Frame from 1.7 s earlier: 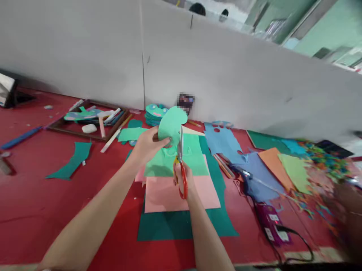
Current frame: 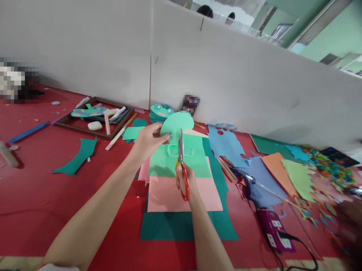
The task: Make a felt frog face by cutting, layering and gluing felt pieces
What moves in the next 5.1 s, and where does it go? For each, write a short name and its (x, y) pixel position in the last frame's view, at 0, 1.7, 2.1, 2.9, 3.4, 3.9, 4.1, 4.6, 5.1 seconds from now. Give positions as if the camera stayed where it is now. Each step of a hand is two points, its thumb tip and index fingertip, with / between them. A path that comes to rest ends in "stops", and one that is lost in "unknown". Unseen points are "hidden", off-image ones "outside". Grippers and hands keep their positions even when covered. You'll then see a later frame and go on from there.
red and yellow handled scissors: (182, 163) (179, 162) (184, 162) (206, 159) (209, 160) (192, 160) (182, 163) (180, 164) (183, 163)
light green felt frog head cutout: (176, 126) (174, 126) (177, 117) (181, 150) (185, 150) (174, 131) (171, 126) (171, 124) (177, 131)
left hand: (172, 136)/(169, 134) (168, 130)/(166, 129) (165, 127)/(163, 123) (164, 144)/(171, 145) (189, 146)/(187, 142) (175, 135)/(172, 135) (171, 130)/(165, 133) (170, 129)/(164, 134) (175, 137)/(173, 137)
right hand: (175, 165)/(178, 174) (174, 167)/(176, 175) (180, 165)/(175, 170) (202, 155)/(195, 161) (193, 158)/(194, 158) (184, 160)/(182, 166) (175, 165)/(175, 170) (173, 168)/(174, 173) (176, 166)/(175, 172)

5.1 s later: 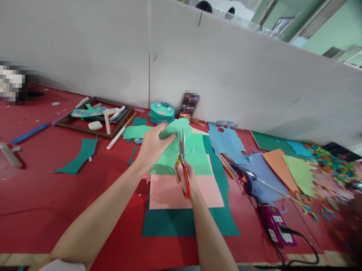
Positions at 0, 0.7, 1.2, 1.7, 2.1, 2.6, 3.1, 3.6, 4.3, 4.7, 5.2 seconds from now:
red and yellow handled scissors: (183, 161) (184, 160) (183, 161) (193, 158) (208, 155) (209, 155) (212, 156) (211, 155) (208, 155) (209, 155) (213, 154)
light green felt frog head cutout: (176, 129) (176, 129) (174, 128) (175, 131) (182, 152) (184, 155) (182, 150) (182, 148) (177, 140) stops
left hand: (175, 135)/(173, 135) (176, 136)/(174, 135) (173, 132)/(171, 132) (177, 135)/(172, 133) (183, 149)/(178, 149) (185, 152)/(178, 152) (183, 146)/(180, 144) (184, 147)/(182, 140) (182, 141)/(177, 134) stops
right hand: (177, 164)/(176, 170) (178, 164)/(178, 171) (177, 164)/(178, 172) (182, 157)/(183, 165) (195, 154)/(192, 155) (193, 155)/(195, 156) (196, 154)/(199, 157) (193, 155)/(193, 154) (190, 155)/(192, 157) (193, 154)/(194, 157) (205, 152)/(197, 155)

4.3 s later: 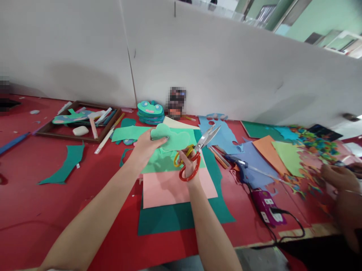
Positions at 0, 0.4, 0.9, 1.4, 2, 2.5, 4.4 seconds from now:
light green felt frog head cutout: (165, 138) (165, 138) (166, 138) (167, 138) (171, 153) (172, 151) (173, 146)
left hand: (169, 138)/(165, 132) (168, 136)/(165, 133) (168, 136)/(166, 133) (167, 137)/(163, 133) (174, 146)/(172, 147) (171, 146)/(167, 146) unknown
right hand: (180, 151)/(183, 152) (182, 150)/(184, 152) (193, 147)/(186, 150) (190, 148)/(189, 151) (186, 148)/(186, 150) (183, 148)/(185, 149) (180, 150)/(184, 149)

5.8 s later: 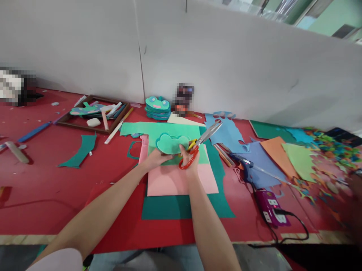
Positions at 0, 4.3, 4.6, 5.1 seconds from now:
light green felt frog head cutout: (172, 145) (166, 151) (166, 159) (167, 157)
dark green felt frog head cutout: (171, 141) (167, 149) (167, 156) (167, 156)
left hand: (176, 156)/(176, 148) (166, 144)/(164, 144) (169, 148)/(168, 147) (168, 147)/(168, 143)

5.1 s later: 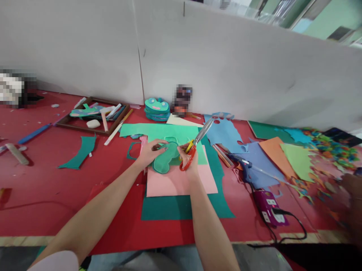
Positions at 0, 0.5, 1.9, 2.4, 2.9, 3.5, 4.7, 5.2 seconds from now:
red and yellow handled scissors: (194, 145) (194, 144) (178, 147) stops
light green felt frog head cutout: (166, 158) (165, 156) (162, 140) (162, 140) (161, 140) (162, 143) (162, 143) (159, 141)
dark green felt frog head cutout: (166, 157) (165, 156) (158, 161) stops
left hand: (167, 148)/(167, 144) (167, 149)/(168, 142) (165, 127)/(163, 126) (167, 129)/(164, 129) (166, 128)/(163, 128) (168, 131)/(164, 129) (168, 131)/(165, 130) (165, 130)/(165, 128)
right hand: (178, 146)/(183, 147) (178, 146)/(185, 148) (174, 153)/(171, 156) (175, 153)/(171, 156) (174, 153)/(171, 157) (175, 153)/(172, 157) stops

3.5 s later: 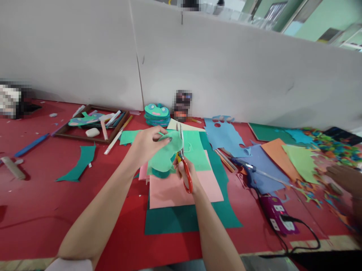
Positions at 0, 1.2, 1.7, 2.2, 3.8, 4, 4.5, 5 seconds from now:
light green felt frog head cutout: (165, 152) (165, 152) (162, 150) (158, 148) (160, 149) (162, 146) (162, 150) (159, 151)
left hand: (170, 140)/(167, 137) (171, 140)/(167, 138) (168, 139)/(167, 136) (165, 138)/(165, 134) (165, 137)/(162, 136) (164, 135)/(162, 131) (169, 135)/(169, 137) (168, 137)/(166, 140)

